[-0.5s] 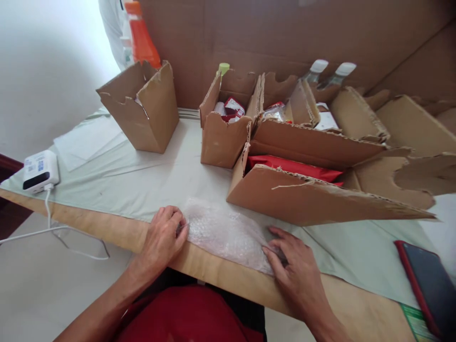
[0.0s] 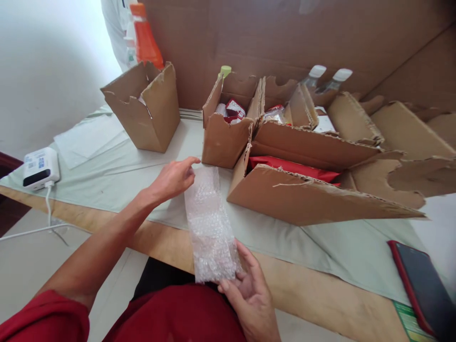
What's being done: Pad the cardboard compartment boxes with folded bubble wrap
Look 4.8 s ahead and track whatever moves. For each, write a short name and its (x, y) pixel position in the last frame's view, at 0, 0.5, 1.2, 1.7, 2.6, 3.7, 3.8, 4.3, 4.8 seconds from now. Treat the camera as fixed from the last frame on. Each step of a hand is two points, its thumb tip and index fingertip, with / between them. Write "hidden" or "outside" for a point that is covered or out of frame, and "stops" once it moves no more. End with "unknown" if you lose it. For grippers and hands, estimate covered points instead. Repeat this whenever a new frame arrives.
bubble wrap sheet: (210, 226) (206, 225) (205, 212) (207, 211) (206, 210) (209, 217) (209, 221) (205, 221) (210, 240)
left hand: (188, 175)/(198, 163) (172, 260)/(195, 245) (187, 236)/(194, 225) (188, 227)/(194, 211) (191, 226)/(198, 215) (196, 216)/(202, 209) (198, 216)/(205, 207) (196, 235)/(197, 218) (210, 249)/(204, 211)
right hand: (226, 276)/(235, 243) (217, 265)/(212, 251) (215, 236)/(215, 212) (224, 250)/(216, 232) (215, 239)/(205, 231) (219, 240)/(206, 230) (216, 236)/(206, 225) (218, 233)/(209, 229) (213, 250)/(216, 227)

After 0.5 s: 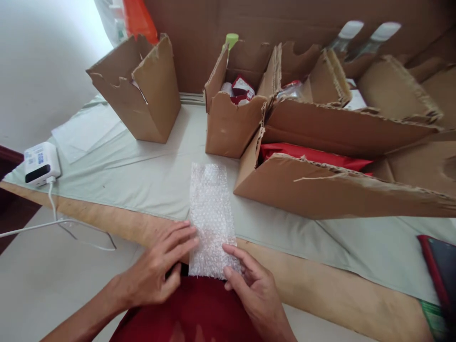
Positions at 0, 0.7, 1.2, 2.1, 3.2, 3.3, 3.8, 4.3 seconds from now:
bubble wrap sheet: (212, 220) (210, 207) (212, 206) (211, 205) (215, 212) (215, 216) (211, 217) (216, 237)
left hand: (177, 257)/(201, 242) (192, 233)/(199, 221) (192, 222)/(198, 206) (196, 222)/(202, 210) (201, 211)/(207, 203) (203, 211)/(210, 201) (201, 233)/(202, 214) (216, 247)/(209, 206)
right hand: (224, 263)/(219, 247) (221, 233)/(221, 206) (231, 247)/(223, 230) (221, 235)/(211, 228) (225, 236)/(212, 226) (222, 232)/(211, 221) (225, 230)/(215, 225) (220, 249)/(222, 225)

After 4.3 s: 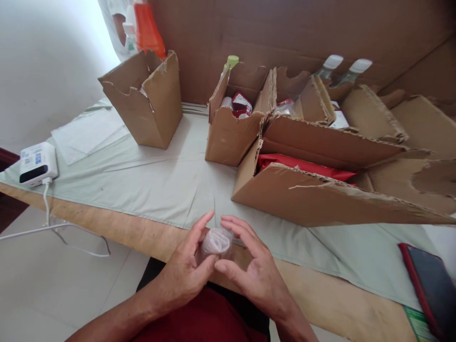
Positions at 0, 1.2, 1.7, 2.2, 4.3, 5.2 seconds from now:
cardboard box with red snack bags: (321, 179) (337, 200) (334, 200) (328, 185) (177, 150) (193, 107)
bubble wrap sheet: (216, 242) hidden (252, 190) (193, 91) stops
left hand: (215, 252)/(209, 211) (259, 192)/(274, 193) (258, 194)/(274, 191) (250, 197)/(238, 164) (137, 180)/(157, 170) (179, 139)/(177, 135)

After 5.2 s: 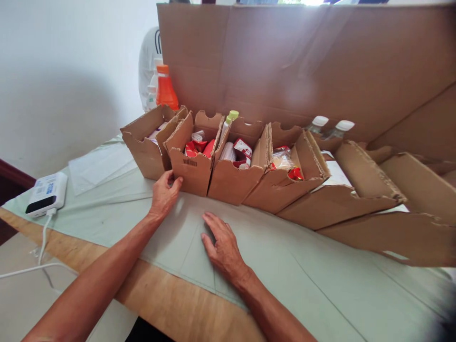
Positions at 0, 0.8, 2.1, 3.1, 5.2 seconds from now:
cardboard box with tissue packs: (151, 141) (151, 141) (175, 240) (237, 209) hidden
left hand: (181, 179)/(180, 174) (167, 259)/(178, 240) (128, 262)/(122, 235) (191, 218)/(191, 202) (127, 166)/(121, 162)
right hand: (205, 235)/(199, 216) (181, 209)/(172, 201) (240, 293)/(242, 247) (256, 255)/(258, 247) unknown

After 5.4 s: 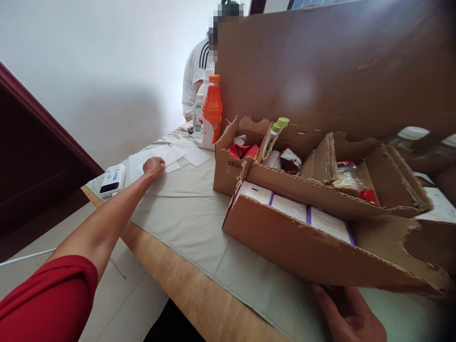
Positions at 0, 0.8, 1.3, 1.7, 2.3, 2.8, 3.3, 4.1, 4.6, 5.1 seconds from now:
cardboard box with tissue packs: (313, 233) (305, 236) stops
bubble wrap sheet: (158, 159) (154, 159) (147, 177) (271, 313) (279, 312) (275, 298) (276, 311) (278, 323) hidden (326, 224)
left hand: (167, 165)/(162, 161) (163, 161)/(158, 157) (145, 195)/(144, 190) (217, 310)/(231, 323) (222, 296)/(236, 298) (242, 299)/(253, 302) (231, 284)/(240, 280) (225, 287)/(242, 272) (251, 248)/(295, 239) (292, 209)/(242, 219)
right hand: (314, 282)/(317, 275) (316, 283)/(316, 274) (327, 291)/(324, 277) outside/(311, 313) outside/(348, 320) (275, 315)/(258, 293) outside outside/(327, 335) unknown

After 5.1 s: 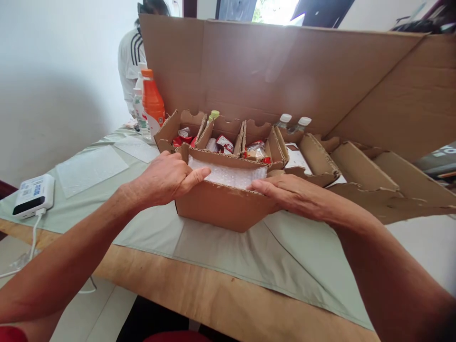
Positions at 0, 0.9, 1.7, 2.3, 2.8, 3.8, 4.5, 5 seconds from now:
cardboard box with tissue packs: (224, 195) (224, 195) (238, 244) (194, 212) (108, 206) (158, 142) (165, 142) (165, 142)
bubble wrap sheet: (228, 176) (156, 130) stops
left hand: (210, 171)/(179, 189) (200, 176)/(199, 165) (183, 267)/(168, 224) (154, 246)/(130, 214) unknown
right hand: (250, 182)/(274, 199) (284, 180)/(275, 187) (269, 264)/(276, 241) (229, 234)/(231, 215) (154, 183)/(159, 164) (159, 195)/(153, 189) (160, 194)/(154, 194) (160, 193)/(154, 194)

